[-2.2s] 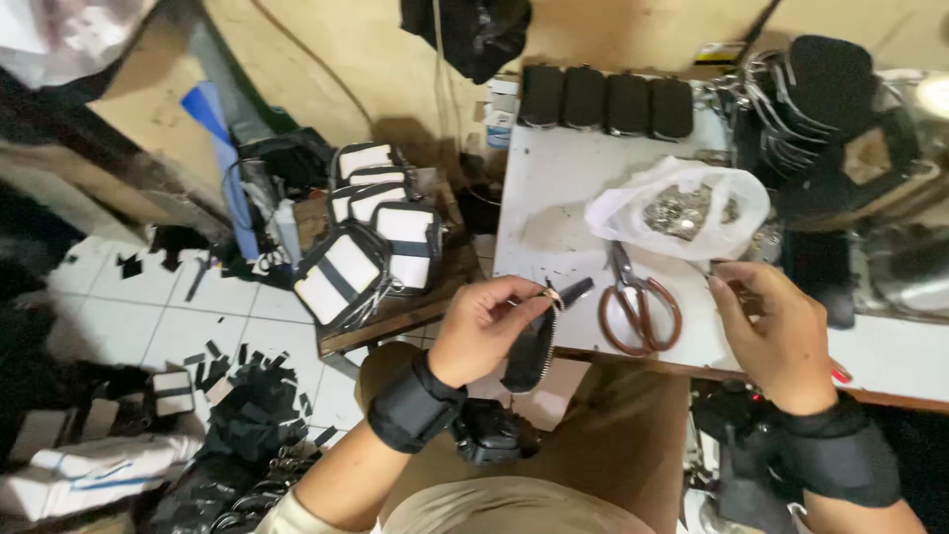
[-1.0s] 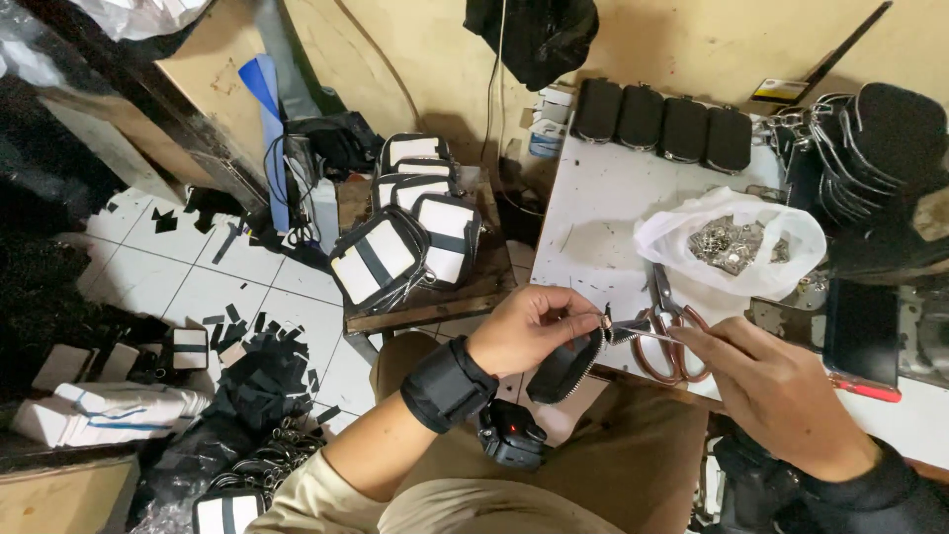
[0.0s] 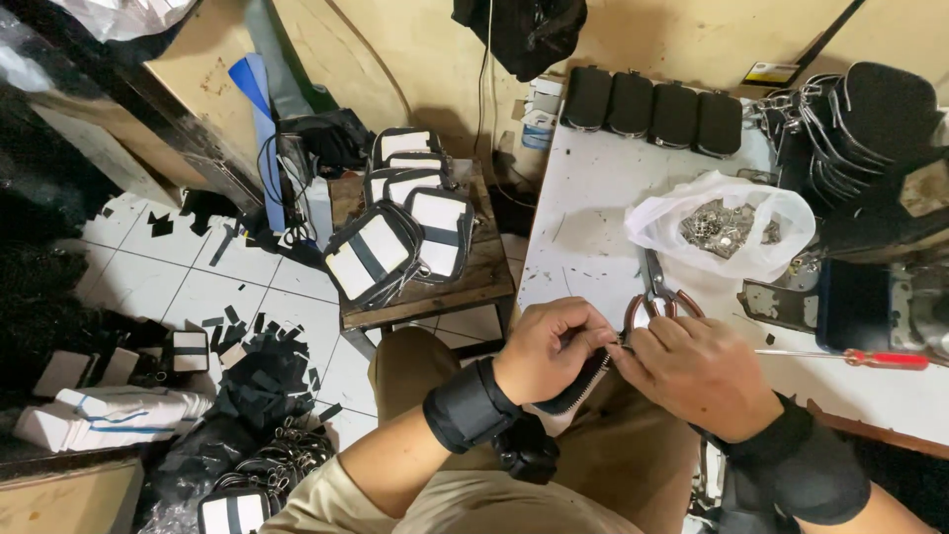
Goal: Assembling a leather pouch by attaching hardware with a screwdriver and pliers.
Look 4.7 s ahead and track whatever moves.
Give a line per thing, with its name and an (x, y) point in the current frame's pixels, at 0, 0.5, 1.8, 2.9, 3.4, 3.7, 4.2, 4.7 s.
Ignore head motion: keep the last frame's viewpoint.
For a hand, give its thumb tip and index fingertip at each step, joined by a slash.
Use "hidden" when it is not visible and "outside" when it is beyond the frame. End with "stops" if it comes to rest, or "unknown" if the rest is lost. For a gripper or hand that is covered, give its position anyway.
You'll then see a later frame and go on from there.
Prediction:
black leather zipper pouch: (575, 384) (572, 377) (576, 365) (567, 377) (575, 369) (573, 363) (574, 368) (572, 356)
red-handled screwdriver: (774, 353) (747, 344) (734, 333) (730, 336) (736, 334) (735, 329) (735, 330) (731, 336)
left hand: (608, 328)/(606, 342) (600, 307)/(617, 308) (616, 312)/(621, 313) (599, 329)/(596, 326) (596, 306)/(603, 319) (606, 315)/(620, 307) (613, 322)/(618, 321) (597, 309)/(613, 287)
right hand: (608, 350)/(655, 362) (620, 343)/(644, 344) (614, 342)/(640, 346) (609, 341)/(632, 338) (608, 333)/(635, 338) (611, 336)/(637, 339) (607, 344)/(637, 346) (614, 331)/(635, 336)

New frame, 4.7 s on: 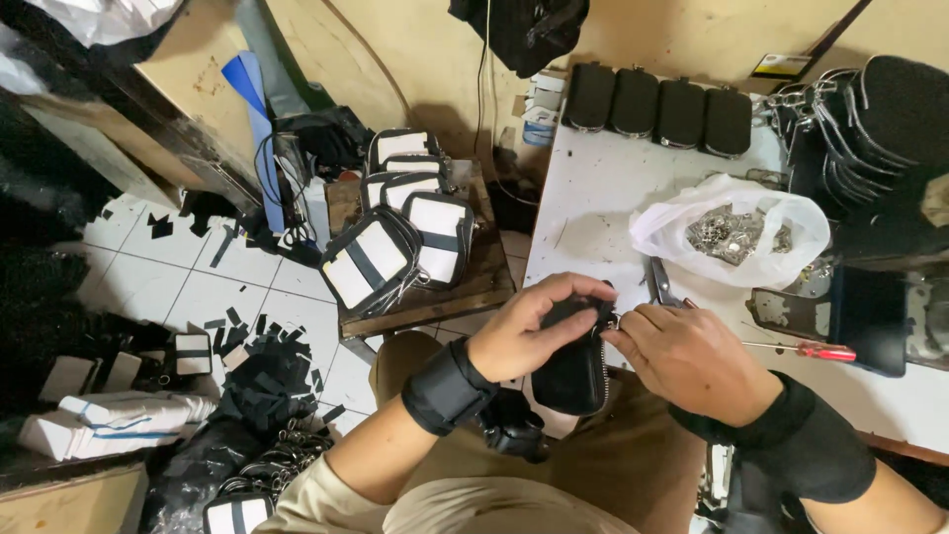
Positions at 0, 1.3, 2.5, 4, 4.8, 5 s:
black leather zipper pouch: (571, 362) (582, 341) (564, 344) (560, 366) (559, 359) (564, 356)
red-handled screwdriver: (737, 343) (735, 333) (715, 340) stops
left hand: (597, 315)/(613, 292) (619, 365)/(616, 305) (594, 293)/(593, 297) (608, 311)/(613, 311) (594, 322)/(589, 313) (594, 313)/(593, 318)
right hand: (615, 336)/(636, 341) (622, 311)/(641, 322) (606, 316)/(626, 325) (606, 339)/(626, 344) stops

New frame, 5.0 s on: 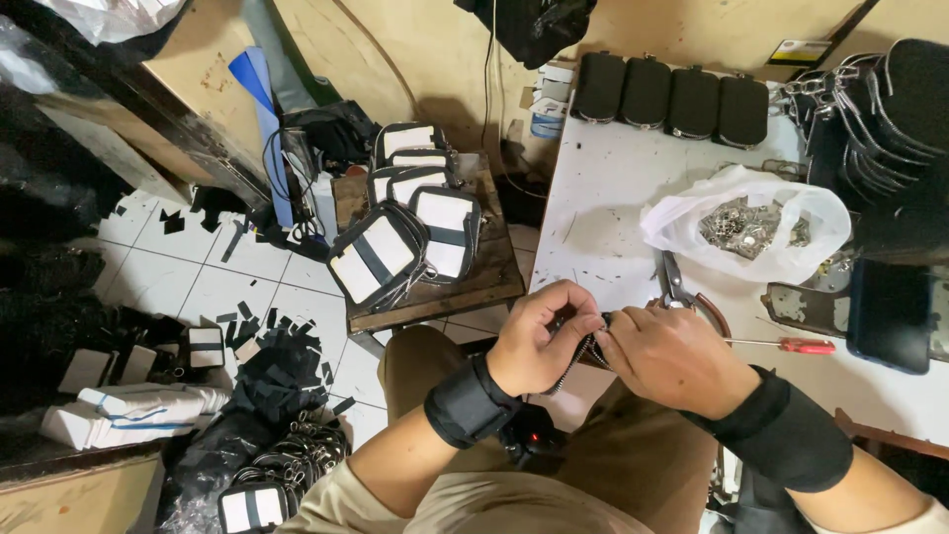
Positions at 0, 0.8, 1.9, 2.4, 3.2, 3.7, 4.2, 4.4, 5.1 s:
black leather zipper pouch: (569, 356) (563, 361) (571, 374) (571, 317) (580, 303) (589, 313) (594, 321) (596, 319) (601, 354)
red-handled screwdriver: (722, 338) (722, 334) (734, 331) (735, 339) (725, 350) (728, 352) (736, 342) (743, 351) (752, 348)
left hand: (600, 313)/(599, 318) (604, 310)/(612, 303) (606, 317)/(600, 327) (575, 253)/(566, 258) (580, 254)/(565, 243) (602, 373)/(604, 276) (607, 374)/(609, 291) (612, 379)/(617, 295) (620, 400)/(612, 321)
right hand: (606, 341)/(626, 342) (611, 336)/(635, 338) (606, 340)/(633, 336) (599, 362)/(628, 358) (602, 343)/(624, 345) (597, 342)/(626, 328) (598, 345)/(640, 332) (601, 347)/(643, 343) (630, 303)/(657, 315)

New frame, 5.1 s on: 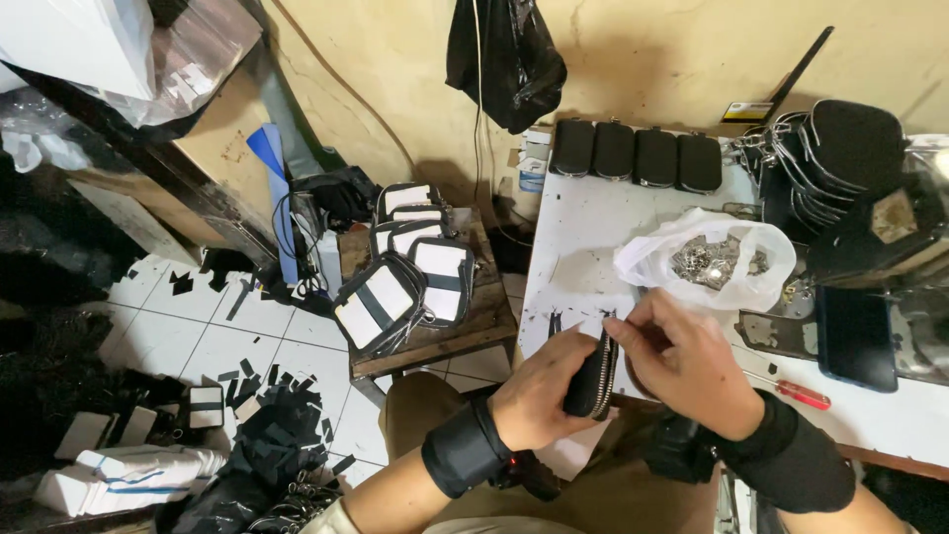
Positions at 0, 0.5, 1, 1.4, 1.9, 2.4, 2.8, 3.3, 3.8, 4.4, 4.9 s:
black leather zipper pouch: (592, 377) (579, 365) (560, 359) (577, 364) (577, 357) (579, 374) (574, 371) (573, 371) (562, 370) stops
red-handled screwdriver: (724, 362) (726, 357) (719, 353) (713, 351) stops
left hand: (612, 420)/(600, 346) (602, 436)/(589, 306) (580, 329)/(577, 307) (581, 330)/(575, 311) (574, 333)/(566, 325) (573, 329)/(570, 328) (570, 327)/(573, 329) (573, 332)/(570, 340) (575, 332)/(575, 339) (570, 325)/(573, 337) (568, 325)/(573, 334)
right hand: (614, 328)/(638, 338) (604, 324)/(603, 316) (626, 319)/(618, 308) (648, 316)/(630, 300) (589, 344)/(584, 329) (577, 339)/(581, 338) (579, 337)/(582, 339) (578, 342)/(583, 341) (579, 348)/(587, 348) stops

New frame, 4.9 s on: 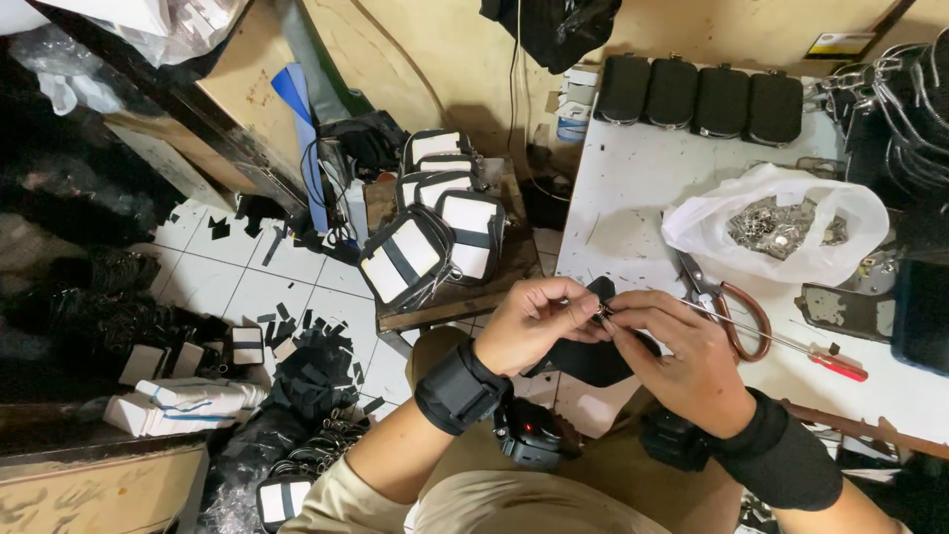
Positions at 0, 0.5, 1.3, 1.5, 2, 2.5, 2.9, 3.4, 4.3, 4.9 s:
black leather zipper pouch: (590, 352) (593, 353) (591, 349) (596, 354) (595, 351) (605, 359) (605, 361) (610, 367) (592, 368) (572, 366)
red-handled screwdriver: (765, 335) (765, 335) (765, 335) (765, 335) (765, 335) (765, 335) (765, 335) (765, 335) (757, 323) (788, 333)
left hand: (599, 300)/(604, 309) (600, 303)/(603, 312) (600, 294)/(602, 312) (611, 312)/(608, 314) (601, 299)/(600, 309) (610, 304)/(609, 312) (612, 314)/(609, 321) (616, 323)/(612, 311) (604, 305)/(609, 318) (601, 307)/(601, 321)
right hand: (611, 324)/(612, 328) (610, 323)/(608, 326) (609, 324)/(610, 320) (612, 322)/(614, 323) (615, 319)/(621, 318) (622, 319)/(627, 311) (622, 324)/(616, 324) (626, 321)/(634, 314) (713, 314)/(690, 298) (720, 330)/(670, 316)

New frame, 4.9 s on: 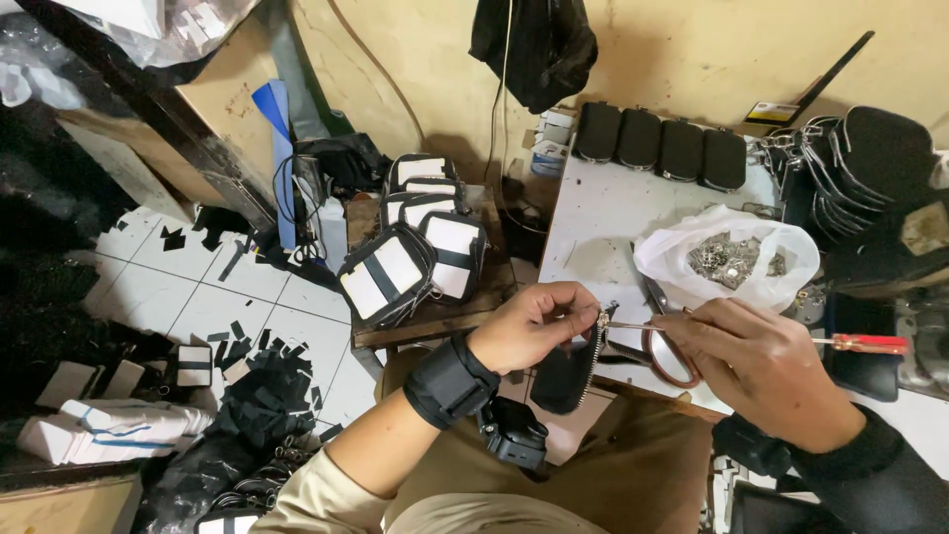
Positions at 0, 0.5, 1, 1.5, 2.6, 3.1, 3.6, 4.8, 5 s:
black leather zipper pouch: (566, 369) (567, 370) (606, 395) (603, 318) (607, 326) (608, 327) (608, 324) (614, 333) (619, 356)
red-handled screwdriver: (758, 335) (763, 340) (795, 348) (784, 348) (745, 378) (749, 377) (751, 378) (747, 374) (759, 364)
left hand: (594, 314)/(593, 328) (603, 323)/(597, 336) (620, 336)/(617, 348) (601, 257)/(589, 272) (636, 357)/(628, 263) (637, 341)/(627, 271) (630, 343)/(615, 255) (623, 410)/(629, 277) (630, 425)/(646, 302)
right hand: (698, 336)/(656, 323) (662, 343)/(646, 329) (624, 353)/(670, 364) (624, 367)/(659, 381) (605, 397)/(645, 400) (610, 391)/(647, 397) (611, 389)/(645, 397) (615, 377)/(647, 387) (635, 359)/(671, 372)

